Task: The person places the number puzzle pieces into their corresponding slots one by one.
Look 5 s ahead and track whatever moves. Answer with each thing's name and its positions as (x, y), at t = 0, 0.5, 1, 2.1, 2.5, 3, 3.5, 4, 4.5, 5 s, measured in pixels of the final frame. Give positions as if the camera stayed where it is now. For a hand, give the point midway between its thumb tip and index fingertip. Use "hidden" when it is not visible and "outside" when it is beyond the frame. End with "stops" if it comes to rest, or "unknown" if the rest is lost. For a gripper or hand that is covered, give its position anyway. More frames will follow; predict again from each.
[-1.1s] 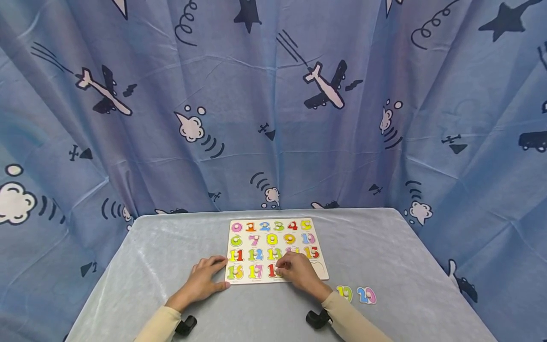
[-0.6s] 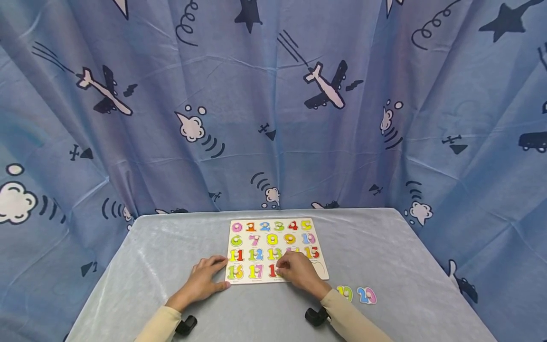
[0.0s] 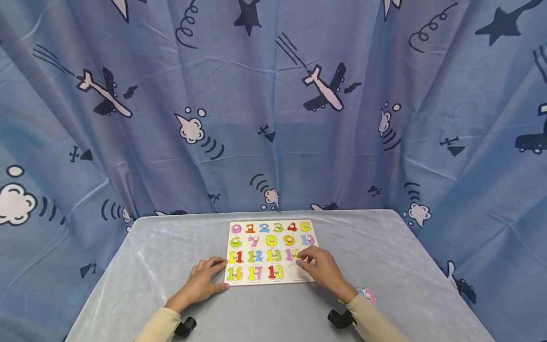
yellow and green number 19 piece: (343, 295) (343, 295) (344, 296) (320, 274) (302, 270) (295, 271) stops
right hand: (306, 260) (335, 273) (350, 288) (329, 274) (312, 270) (305, 270) (305, 270) (324, 264) (350, 274) (362, 285)

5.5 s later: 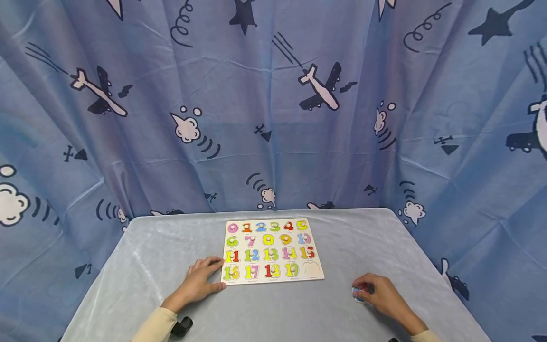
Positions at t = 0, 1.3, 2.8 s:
blue and pink number 20 piece: (361, 294) (351, 282) (311, 269)
right hand: (362, 288) (361, 279) (321, 267)

